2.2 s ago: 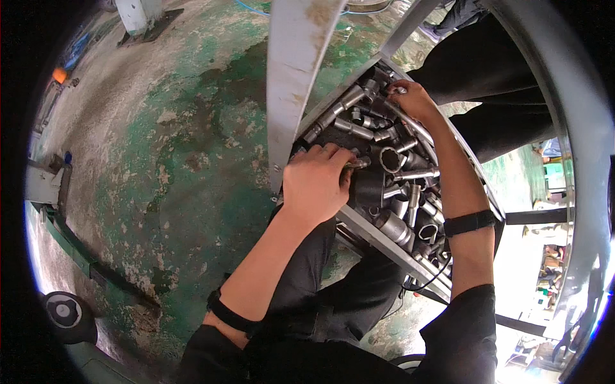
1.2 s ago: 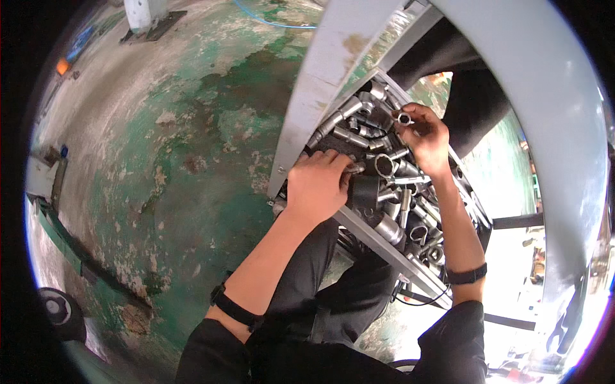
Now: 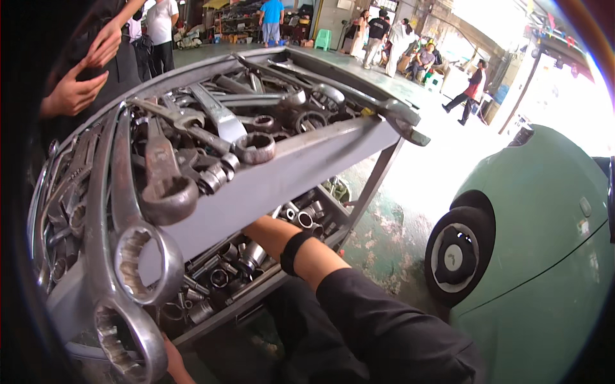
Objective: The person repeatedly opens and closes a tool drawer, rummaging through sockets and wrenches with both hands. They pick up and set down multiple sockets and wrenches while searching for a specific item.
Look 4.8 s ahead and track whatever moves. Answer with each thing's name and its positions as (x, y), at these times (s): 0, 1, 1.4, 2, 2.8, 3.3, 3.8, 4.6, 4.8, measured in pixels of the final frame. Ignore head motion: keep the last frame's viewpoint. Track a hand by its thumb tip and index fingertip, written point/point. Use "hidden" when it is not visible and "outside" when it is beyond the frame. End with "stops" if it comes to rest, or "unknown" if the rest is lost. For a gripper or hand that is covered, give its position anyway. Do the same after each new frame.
left hand: (160, 335)/(150, 325) (159, 333)/(149, 323) (161, 332)/(150, 327) (171, 289)/(157, 275) (182, 295)/(172, 289) (182, 296)/(171, 289) (179, 294)/(168, 288) stops
right hand: (184, 241)/(178, 230) (195, 230)/(188, 218) (198, 236)/(189, 223) (205, 269)/(198, 261) (217, 285)/(206, 269) (214, 285)/(206, 267) (210, 284)/(205, 268) stops

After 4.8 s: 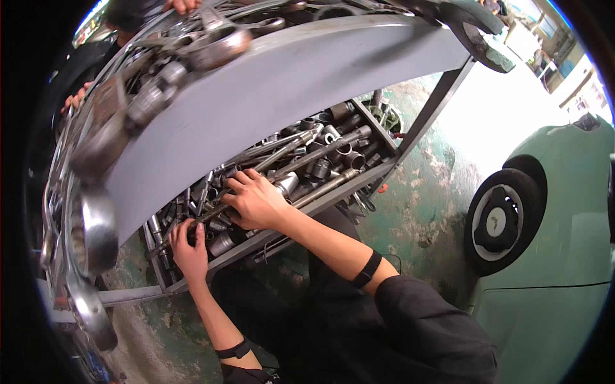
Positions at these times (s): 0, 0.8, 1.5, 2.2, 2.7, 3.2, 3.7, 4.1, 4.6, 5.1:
left hand: (199, 225)/(191, 220) (193, 225)/(188, 226) (193, 223)/(188, 224) (258, 128)/(253, 128) (270, 111)/(262, 110) (214, 163)/(206, 161) (170, 190)/(163, 194) (178, 179)/(175, 180) (226, 151)/(221, 149) (218, 147)/(212, 133)
right hand: (235, 217)/(228, 200) (230, 222)/(231, 206) (230, 220)/(231, 204) (229, 222)/(228, 205) (226, 225)/(215, 200) (229, 220)/(229, 205) (231, 218)/(232, 201) (230, 218)/(231, 203) stops

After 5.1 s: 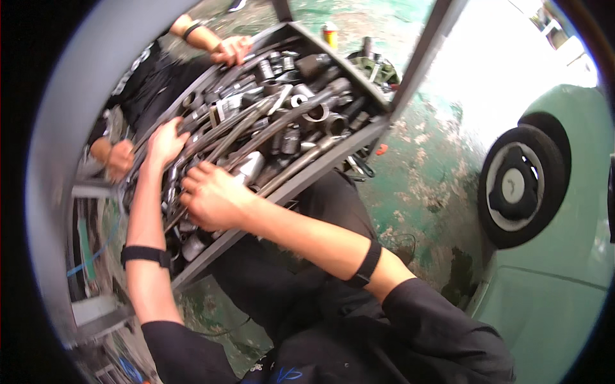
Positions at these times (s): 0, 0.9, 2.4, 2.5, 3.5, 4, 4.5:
long steel extension bar: (240, 154) (240, 154) (240, 154) (240, 154) (226, 146) (207, 157) (185, 186)
wide dark socket: hidden hidden hidden hidden (311, 116) (311, 116) (313, 52)
left hand: (186, 134)/(179, 120) (190, 264)/(185, 240) (400, 135)/(396, 104) (405, 132)/(399, 101) (235, 152)/(221, 137) (223, 154)/(215, 140) (193, 186)/(186, 175)
right hand: (196, 216)/(196, 202) (193, 245)/(190, 222) (358, 117)/(355, 113) (359, 116)/(356, 112) (320, 129)/(321, 110) (318, 133)/(323, 98) (310, 62)/(311, 39)

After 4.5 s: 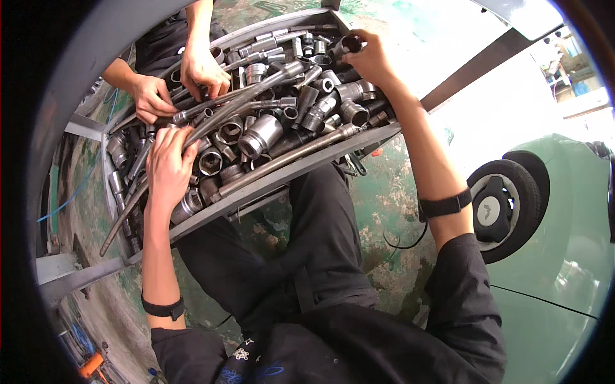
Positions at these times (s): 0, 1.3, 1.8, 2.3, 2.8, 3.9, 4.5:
long steel extension bar: (187, 140) (154, 165) (160, 158) stops
large stepped silver socket: (260, 136) (260, 136) (260, 136) (260, 136) (260, 136) (260, 136) (296, 87)
wide dark socket: (348, 45) (339, 65) stops
slim deep chrome socket: hidden hidden (252, 136) (252, 136) (251, 131) (239, 111) hidden
left hand: (194, 142)/(189, 129) (149, 183)/(145, 172) (156, 180)/(151, 170) (235, 152)/(212, 135) (223, 149)/(216, 148) (224, 140)/(214, 123) (227, 141)/(220, 138)
right hand: (341, 53)/(347, 33) (262, 86)/(261, 76) (294, 119)/(286, 113) (273, 126)/(264, 112) (254, 123)/(260, 108) (250, 105)/(251, 79) (288, 100)/(282, 70)

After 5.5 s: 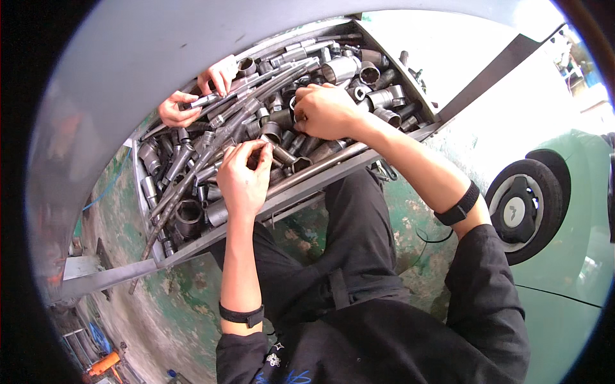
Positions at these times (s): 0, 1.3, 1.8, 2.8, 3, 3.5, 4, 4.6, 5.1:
short chrome socket: hidden hidden hidden (349, 119) (367, 62) hidden hidden hidden hidden
deep gray socket: hidden hidden hidden (337, 114) (337, 114) (340, 108) (343, 101) (295, 134) (306, 132)
left hand: (268, 147)/(263, 145) (268, 147)/(261, 144) (269, 145)/(262, 143) (269, 145)/(261, 145) (269, 146)/(260, 146) (267, 146)/(261, 144) (264, 145)/(258, 142) (278, 152)/(265, 124) (281, 155)/(275, 145)
right hand: (299, 129)/(303, 119) (309, 133)/(310, 126) (335, 123)/(313, 112) (346, 132)/(349, 109) (364, 66)/(369, 56) (331, 132)/(309, 117) (356, 107)/(346, 94) (304, 146)/(303, 127) (354, 127)/(346, 128)

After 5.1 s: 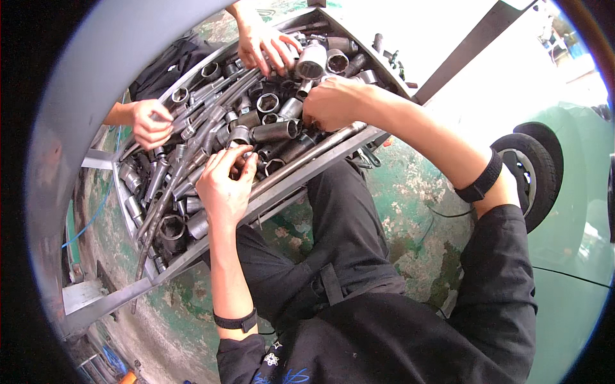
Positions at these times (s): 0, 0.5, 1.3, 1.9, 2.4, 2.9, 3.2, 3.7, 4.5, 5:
left hand: (254, 158)/(247, 148) (250, 156)/(244, 150) (230, 158)/(226, 157) (220, 161)/(218, 160) (219, 161)/(217, 161) (224, 162)/(221, 162) (244, 158)/(241, 153) (318, 129)/(307, 121) (321, 126)/(325, 127) (311, 113)/(308, 104)
right hand: (327, 119)/(320, 121) (323, 117)/(318, 112) (404, 162)/(401, 162) (397, 145)/(393, 146) (405, 91)/(402, 88) (393, 133)/(391, 128) (403, 131)/(409, 122) (346, 116)/(354, 101) (353, 112)/(366, 99) (368, 97)/(373, 85)

